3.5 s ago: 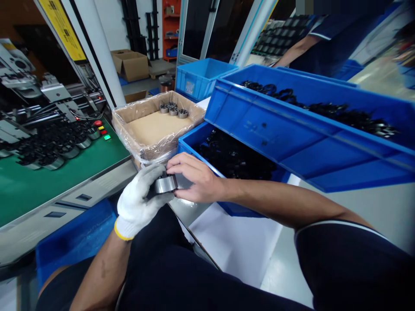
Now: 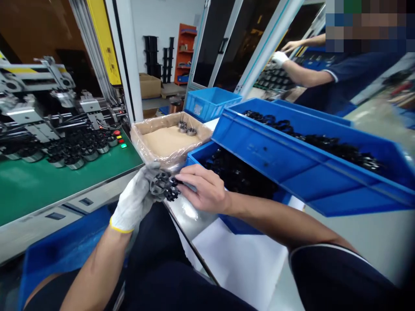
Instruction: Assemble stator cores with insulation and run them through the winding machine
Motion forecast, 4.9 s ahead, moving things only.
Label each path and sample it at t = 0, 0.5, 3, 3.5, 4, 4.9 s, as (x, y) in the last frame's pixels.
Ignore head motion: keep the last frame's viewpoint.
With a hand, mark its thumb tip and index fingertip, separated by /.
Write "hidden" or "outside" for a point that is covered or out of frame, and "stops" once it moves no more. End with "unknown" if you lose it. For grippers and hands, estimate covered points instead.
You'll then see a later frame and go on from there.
silver stator core: (160, 185) (162, 189) (191, 200) (199, 201) (169, 182) (157, 188)
left hand: (146, 178)/(158, 166) (174, 200)/(164, 167) (198, 203)/(193, 196) (200, 209)/(198, 193) (180, 194)/(174, 175) (175, 203)/(164, 168)

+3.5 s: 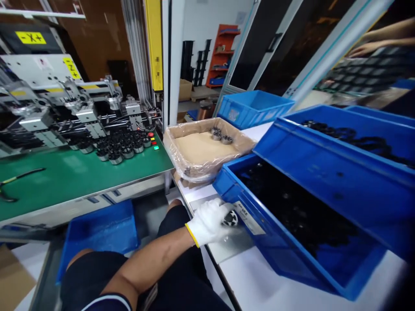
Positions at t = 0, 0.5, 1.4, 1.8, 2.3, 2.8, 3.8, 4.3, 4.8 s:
silver stator core: (230, 219) (200, 192) (193, 199) (192, 199) (195, 196) (199, 199) (209, 207) (209, 205) (165, 184)
black plastic insulator: hidden hidden (212, 206) (210, 206) (210, 202) (213, 187) (207, 197) (208, 196) (162, 179)
left hand: (231, 228)/(229, 210) (211, 208)/(206, 185) (214, 221)/(199, 178) (210, 216)/(203, 181) (200, 197)/(200, 177) unknown

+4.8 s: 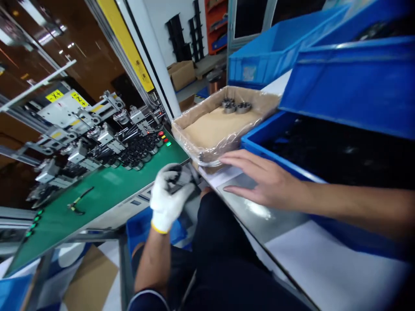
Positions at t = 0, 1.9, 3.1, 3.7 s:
silver stator core: hidden (239, 108) (200, 133) (189, 178)
left hand: (187, 181)/(174, 176) (241, 111)/(231, 106) (185, 124)/(195, 112) (194, 196)/(183, 167)
right hand: (224, 187)/(214, 161) (313, 174)/(296, 173) (291, 164)/(296, 163) (225, 180)/(223, 173)

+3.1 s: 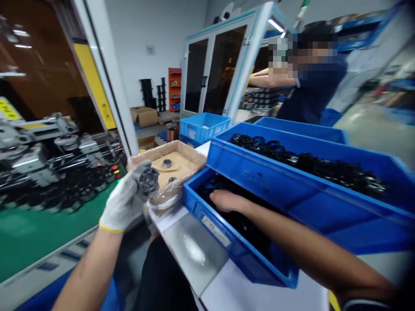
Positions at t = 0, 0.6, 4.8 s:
silver stator core: (148, 181) (130, 229) (191, 240)
left hand: (135, 174)/(148, 161) (130, 253)/(127, 214) (202, 248)/(194, 234)
right hand: (213, 207)/(215, 206) (162, 231)/(160, 226) unknown

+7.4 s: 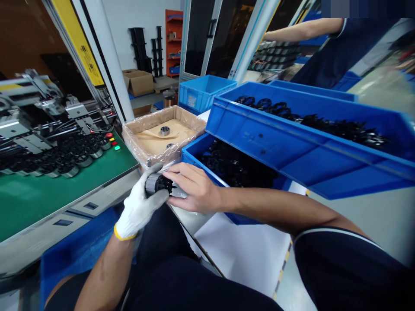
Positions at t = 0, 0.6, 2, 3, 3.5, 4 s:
silver stator core: (152, 184) (154, 186) (152, 190) (150, 184) (149, 179) (168, 178)
black plastic insulator: (164, 185) (164, 188) (163, 192) (162, 186) (159, 181) (170, 177)
left hand: (165, 190)/(160, 167) (167, 199)/(156, 164) (161, 197)/(150, 173) (160, 192)/(148, 165) (148, 176)/(148, 161) (173, 182)/(163, 166)
right hand: (164, 197)/(160, 177) (168, 184)/(165, 181) (165, 188)/(168, 188) (162, 196)/(162, 179) (164, 188)/(162, 173) (172, 185)/(162, 170)

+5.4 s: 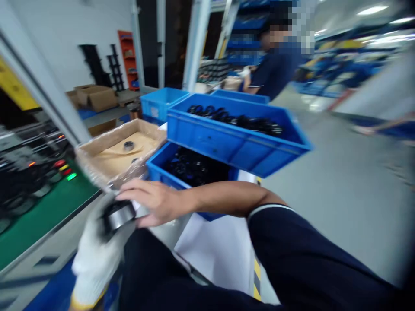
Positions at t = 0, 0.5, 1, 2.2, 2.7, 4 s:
silver stator core: (121, 215) (74, 221) (28, 227) hidden hidden hidden
black plastic insulator: (117, 207) (69, 218) (19, 228) hidden hidden hidden
silver stator core: (136, 161) (136, 161) (136, 161) (137, 158) (110, 157) (113, 212)
left hand: (127, 218)/(111, 197) (150, 177)/(118, 172) (42, 227)/(23, 228) (139, 164)/(143, 159) (111, 156)/(111, 143) (139, 224)/(120, 188)
right hand: (129, 221)/(118, 202) (126, 203)/(118, 203) (129, 214)/(118, 197) (167, 183)/(167, 181) (165, 170)/(166, 172) (128, 206)/(121, 204)

